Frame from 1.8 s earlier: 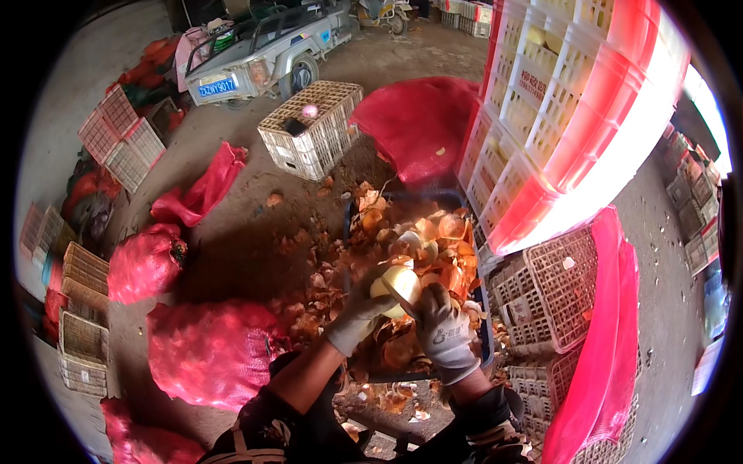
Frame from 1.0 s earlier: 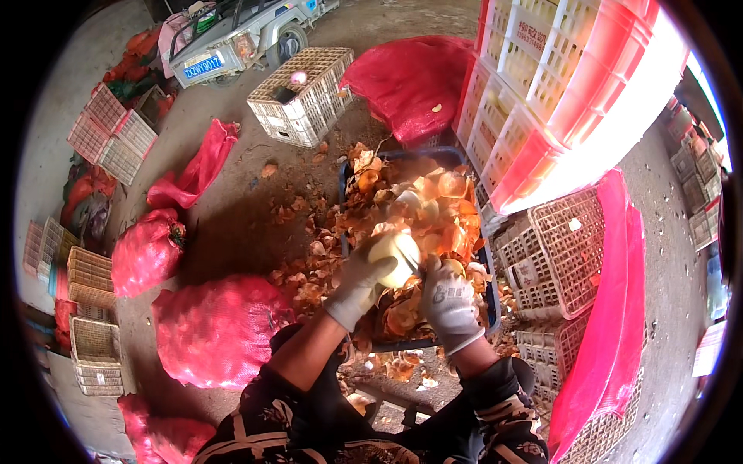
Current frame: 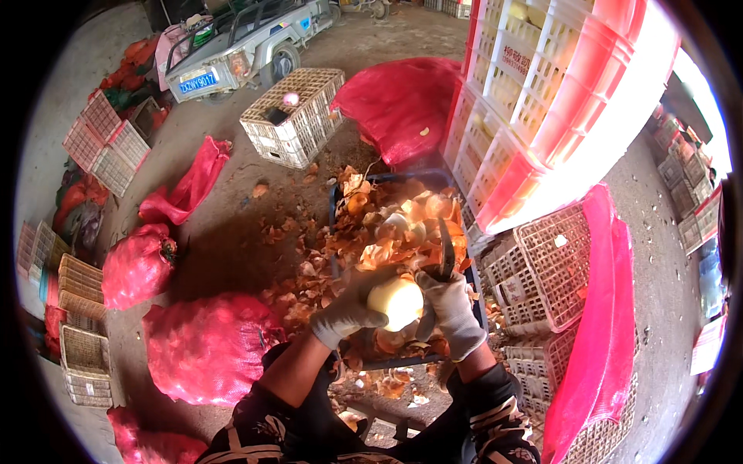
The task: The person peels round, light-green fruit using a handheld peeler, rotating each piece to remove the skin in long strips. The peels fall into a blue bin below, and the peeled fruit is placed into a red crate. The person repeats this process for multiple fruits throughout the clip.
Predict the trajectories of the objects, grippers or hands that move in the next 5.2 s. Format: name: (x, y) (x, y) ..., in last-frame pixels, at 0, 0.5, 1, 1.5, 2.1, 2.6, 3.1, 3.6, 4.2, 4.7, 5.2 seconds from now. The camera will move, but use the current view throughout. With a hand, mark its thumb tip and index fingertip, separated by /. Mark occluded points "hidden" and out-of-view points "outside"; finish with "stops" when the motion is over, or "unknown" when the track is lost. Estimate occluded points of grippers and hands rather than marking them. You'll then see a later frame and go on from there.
pale round peeled onion: (396, 303) (364, 256) (367, 260) (371, 262) (390, 276) (378, 270) (379, 270) (365, 262) (367, 268) (379, 289) (362, 267)
dark curved peeling knife: (443, 269) (426, 276) (411, 281) (424, 275) (446, 264) (483, 269) (420, 267) hidden hidden (416, 287) (429, 273)
left hand: (390, 322)/(405, 271) (353, 263)/(367, 234) (364, 267)/(366, 234) (357, 268)/(370, 237) (383, 271)/(391, 254) (381, 268)/(373, 243) (393, 294)/(391, 248) (363, 266)/(356, 229) (354, 256)/(370, 245) (376, 279)/(385, 260) (344, 246)/(369, 244)
right hand: (422, 269)/(416, 279) (405, 285)/(406, 275) (409, 285)/(412, 281) (411, 283)/(411, 275) (423, 276)/(421, 279) (483, 250)/(479, 264) (400, 279)/(407, 271) (425, 278)/(430, 274) (415, 286)/(415, 274) (413, 280)/(412, 259) (411, 295)/(412, 278)

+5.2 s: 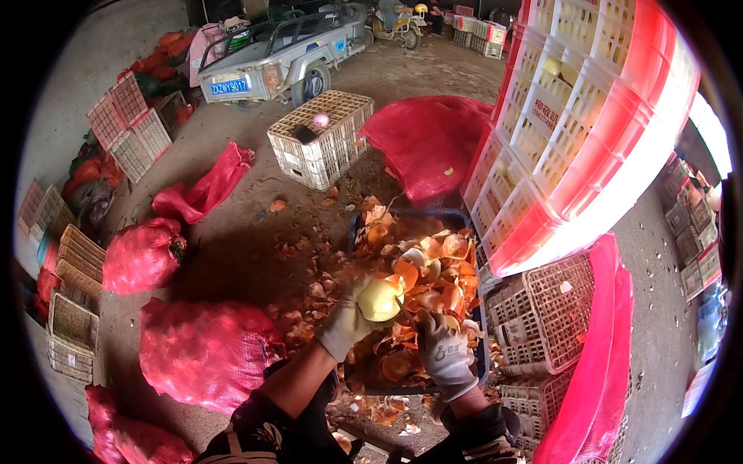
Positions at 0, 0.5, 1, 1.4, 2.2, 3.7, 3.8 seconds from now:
pale round peeled onion: (380, 298) (387, 312) (391, 332) (370, 298) (329, 307) (315, 272) (319, 273)
dark curved peeling knife: (443, 310) (455, 299) (489, 300) (458, 295) (502, 371) hidden hidden
left hand: (366, 276)/(388, 277) (377, 291)/(391, 287) (392, 338)/(408, 297) (337, 285)/(387, 270) (272, 323)/(313, 305) (281, 149)/(351, 184) (291, 156)/(350, 194)
right hand: (422, 329)/(425, 314) (438, 307)/(440, 296) (464, 299)/(473, 283) (439, 311)/(447, 297) (479, 374)/(470, 377) (554, 418)/(534, 414) (554, 428)/(535, 420)

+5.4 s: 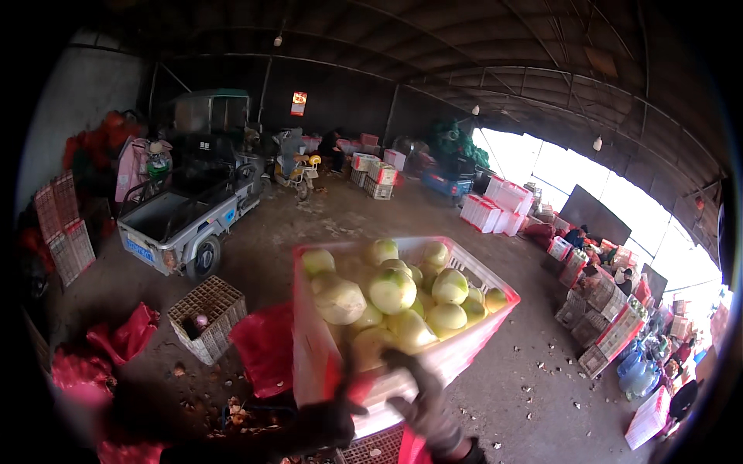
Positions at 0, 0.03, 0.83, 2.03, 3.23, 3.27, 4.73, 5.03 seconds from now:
dark curved peeling knife: (345, 380) (314, 360) hidden (259, 326) (285, 316) (286, 315) (272, 306) (277, 303)
left hand: (346, 431)/(353, 401) (334, 421)/(341, 394) (333, 358)/(330, 346) (338, 374)/(331, 347) (350, 359)/(350, 330) (350, 361)/(349, 331) (353, 372)/(348, 381) (345, 357)/(345, 340)
right hand: (382, 390)/(396, 354) (385, 372)/(408, 327) (466, 245)/(480, 194) (449, 260)/(453, 248) (337, 331)/(316, 284) (342, 326)/(321, 278) (450, 300)/(451, 269) (451, 309)/(446, 281)

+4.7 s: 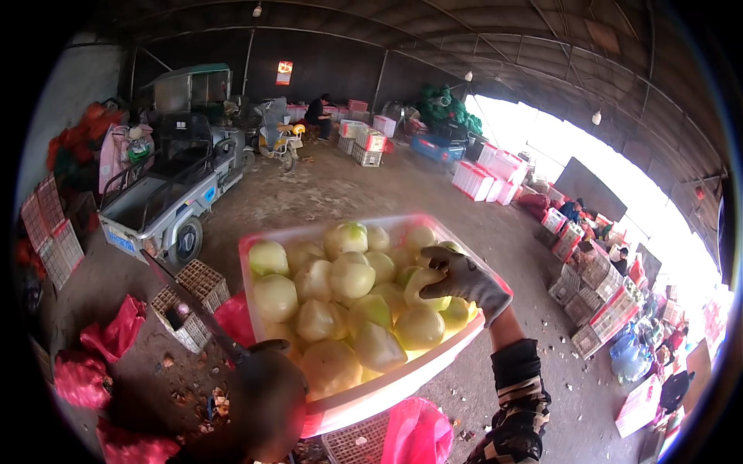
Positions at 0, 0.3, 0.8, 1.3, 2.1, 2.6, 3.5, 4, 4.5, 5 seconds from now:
pale round peeled onion: (352, 276) (352, 276) (352, 276) (352, 276) (445, 179) (471, 271) hidden hidden hidden hidden
dark curved peeling knife: (207, 319) (211, 315) (211, 312) (229, 317) (228, 315) (231, 319) (219, 314) (237, 304) (252, 308) (233, 310)
left hand: (301, 392)/(295, 401) (290, 375)/(291, 354) (297, 387)/(299, 352) (294, 371)/(291, 338) (281, 365)/(289, 337) (291, 373)/(287, 342) (289, 378)/(282, 342) (305, 374)/(297, 343) (314, 377)/(306, 346) (298, 369)/(295, 340)
right hand: (423, 296)/(426, 257) (424, 306)/(419, 270) (388, 248)/(393, 228) (387, 223)/(391, 205) (429, 191)/(457, 149) (460, 283)/(474, 252) (452, 226)/(469, 203) (368, 151)/(386, 127) (334, 180)/(347, 165) (307, 193)/(319, 164)

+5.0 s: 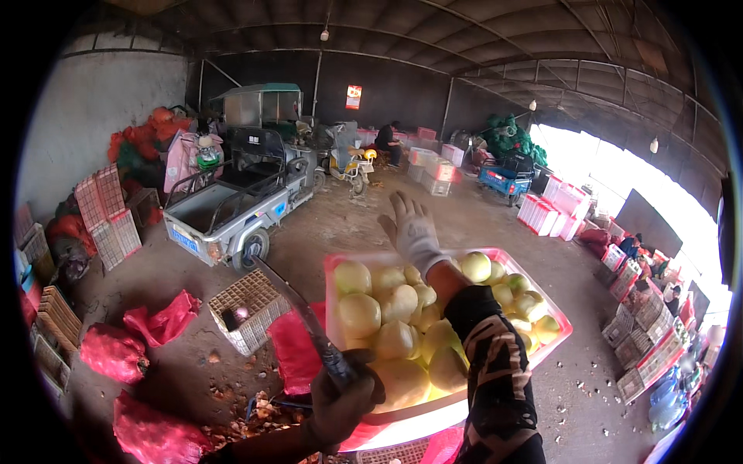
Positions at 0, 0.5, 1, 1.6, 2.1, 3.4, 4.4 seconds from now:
left hand: (368, 382)/(368, 355) (362, 375)/(368, 352) (368, 375)/(373, 351) (362, 375)/(370, 351) (349, 374)/(358, 350) stops
right hand: (383, 219)/(396, 193) (357, 245)/(365, 222) (382, 316)/(380, 281) (413, 260)/(407, 252) (390, 253)/(393, 233) (461, 353)/(460, 344) (431, 364)/(420, 344)

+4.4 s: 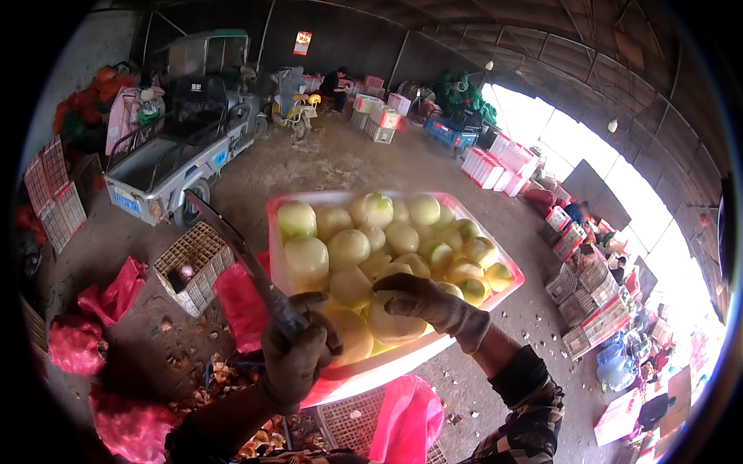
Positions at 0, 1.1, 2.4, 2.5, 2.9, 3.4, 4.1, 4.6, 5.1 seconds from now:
dark curved peeling knife: (253, 269) (271, 280) (276, 279) (269, 286) (242, 280) (307, 254) (256, 422) hidden hidden
left hand: (310, 325)/(321, 297) (317, 324)/(329, 297) (314, 314)/(330, 298) (306, 311)/(317, 292) (308, 331)/(309, 307) (357, 317)/(350, 299) (272, 458)/(274, 450) (191, 439)/(187, 438) (168, 453)/(167, 454)
right hand: (390, 311)/(376, 290) (348, 287)/(345, 251) (327, 262)/(324, 222) (364, 220)/(374, 182) (455, 220)/(468, 203) (425, 315)/(418, 279) (251, 444)/(254, 445) (281, 441)/(284, 440) (279, 437)/(285, 437)

